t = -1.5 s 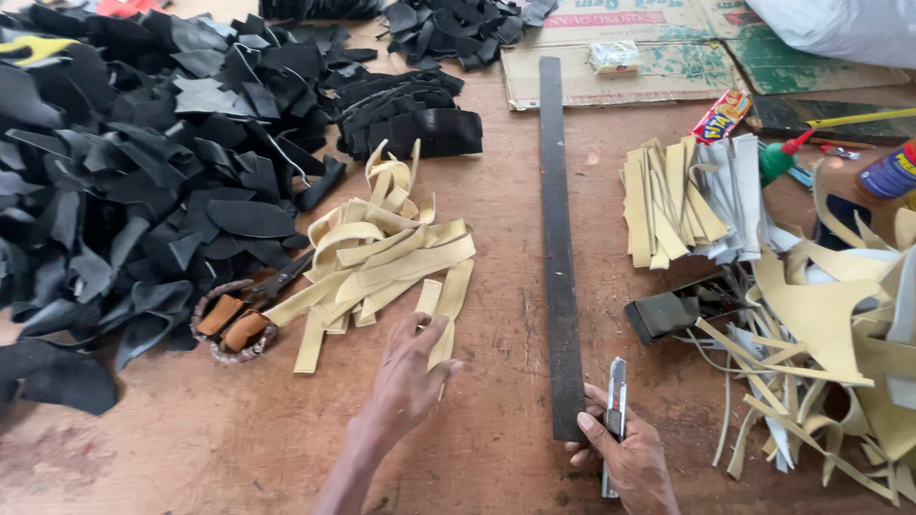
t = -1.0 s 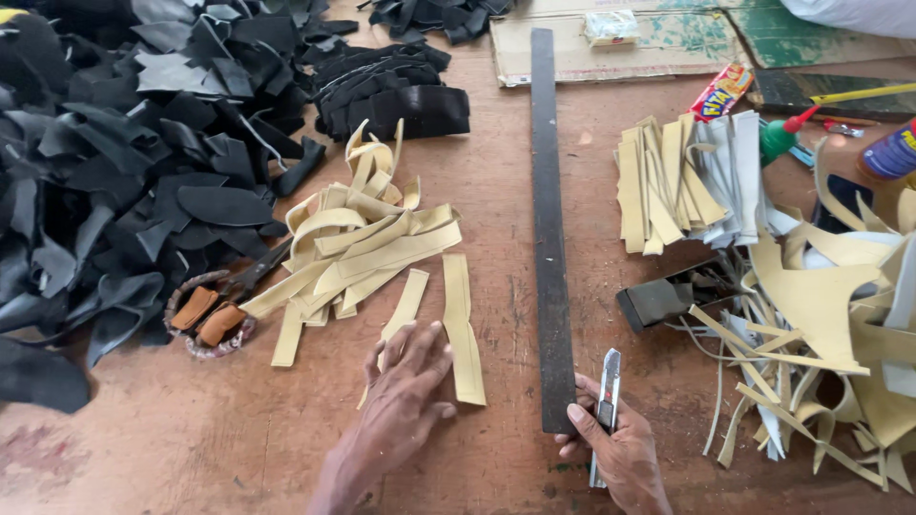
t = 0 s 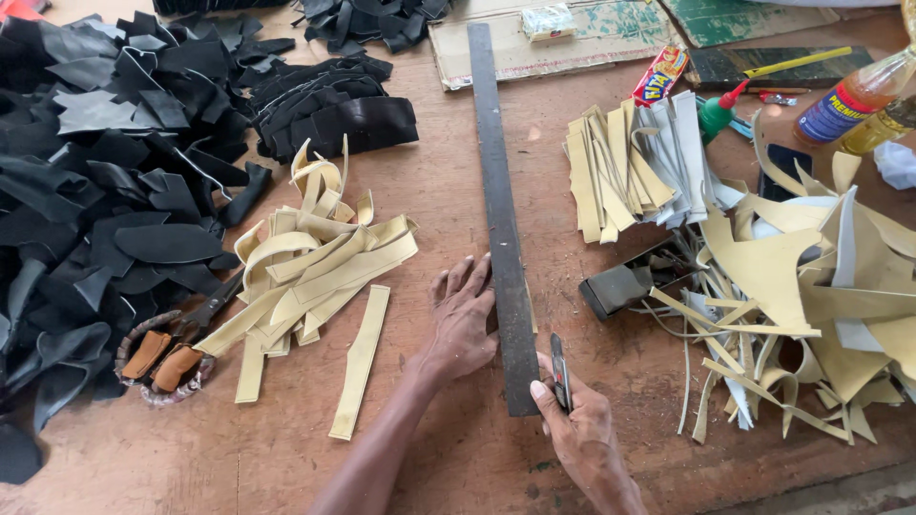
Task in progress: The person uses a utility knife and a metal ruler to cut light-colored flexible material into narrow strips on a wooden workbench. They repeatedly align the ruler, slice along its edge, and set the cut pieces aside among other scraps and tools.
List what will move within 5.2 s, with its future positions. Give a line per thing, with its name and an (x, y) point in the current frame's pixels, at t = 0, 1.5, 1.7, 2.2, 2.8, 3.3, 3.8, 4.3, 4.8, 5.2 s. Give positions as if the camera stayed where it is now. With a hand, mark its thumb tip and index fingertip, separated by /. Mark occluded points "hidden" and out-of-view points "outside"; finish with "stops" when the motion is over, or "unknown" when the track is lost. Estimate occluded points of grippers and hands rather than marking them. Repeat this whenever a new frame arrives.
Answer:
long dark metal ruler: (502, 222) (499, 203) (497, 204) (498, 204) (497, 204) (496, 205) (493, 193) stops
silver utility knife: (561, 375) (518, 395) (517, 396) (518, 399) (518, 400) (518, 402) (542, 386) (637, 312) (637, 292) (647, 294)
beige material strip: (528, 303) (523, 272) stops
left hand: (500, 333)/(500, 282) (515, 282)/(496, 219) (515, 284)/(493, 221) (513, 281)/(495, 221) (514, 317)/(493, 220) (517, 319)/(494, 218) (514, 319)/(496, 215) (514, 317)/(500, 217) stops
right hand: (534, 387)/(536, 355) (507, 416)/(533, 349) (513, 418)/(537, 344) (510, 412)/(536, 342) (509, 413)/(536, 346) (511, 417)/(537, 345) (530, 408)/(543, 344) (664, 331)/(625, 295) (671, 312)/(617, 291) (682, 319)/(641, 283)

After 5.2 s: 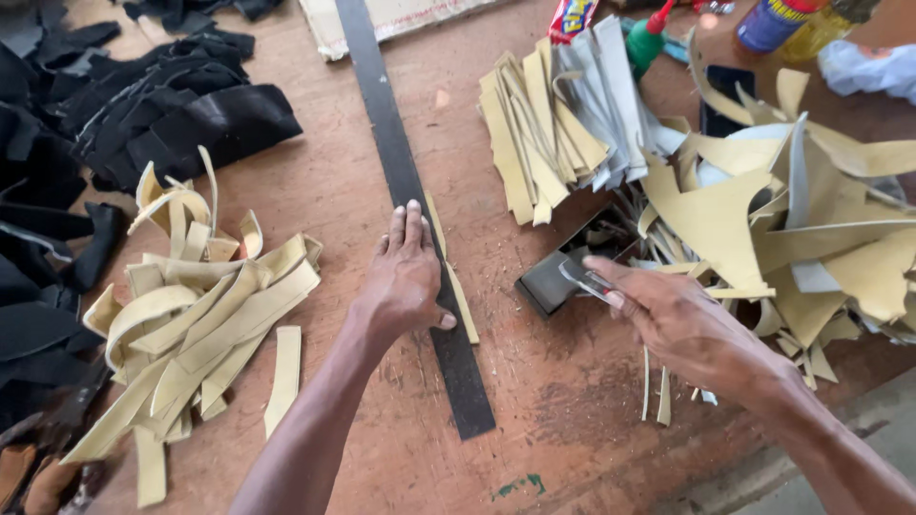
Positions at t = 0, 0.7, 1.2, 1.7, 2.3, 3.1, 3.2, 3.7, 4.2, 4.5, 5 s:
silver utility knife: (590, 283) (567, 229) (524, 275) (474, 233) (466, 214) (495, 319) (500, 353) (605, 293) (583, 292) (580, 314) (582, 281)
left hand: (448, 331)/(416, 222) (451, 335)/(417, 218) (458, 330)/(418, 217) (451, 343)/(414, 210) (462, 303)/(429, 200) (446, 331)/(422, 223) (448, 327)/(417, 218) (453, 332)/(415, 214) stops
right hand: (630, 309)/(582, 270) (576, 234)/(585, 235) (519, 304)/(542, 282) (450, 212)/(453, 218) (427, 199)/(440, 213) (462, 300)/(472, 313) (469, 330)/(477, 348) (636, 313)/(591, 283) (597, 313)/(557, 298) (589, 322)/(553, 297) (599, 290)/(582, 267)

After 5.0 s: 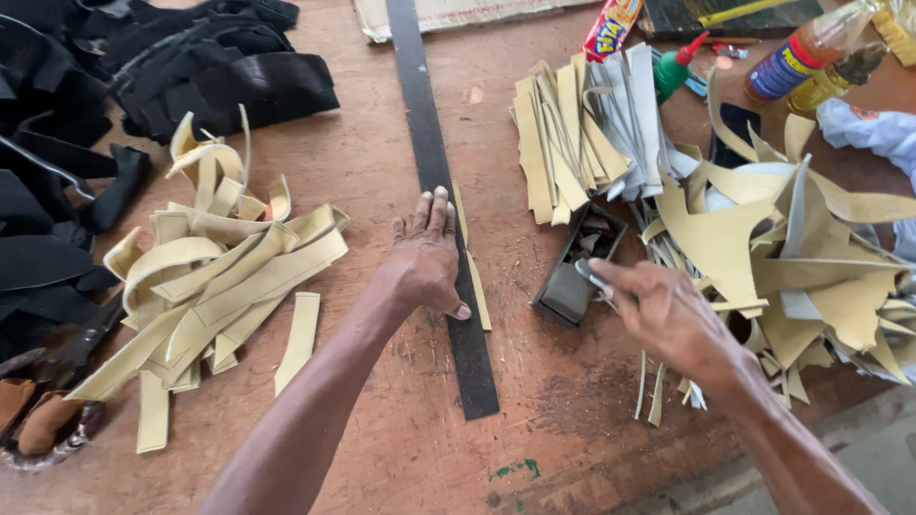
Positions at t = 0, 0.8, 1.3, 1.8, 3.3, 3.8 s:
silver utility knife: (595, 280) (479, 205) (491, 224) (508, 319) (501, 225) (507, 297)
left hand: (463, 320)/(443, 200) (467, 322)/(444, 196) (466, 317)/(444, 197) (467, 314)/(452, 227) (470, 313)/(451, 201) (466, 315)/(448, 206)
right hand: (612, 289)/(596, 268) (457, 188)/(464, 202) (475, 211)/(488, 208) (489, 300)/(490, 311) (475, 208)/(485, 217) (486, 281)/(492, 293)

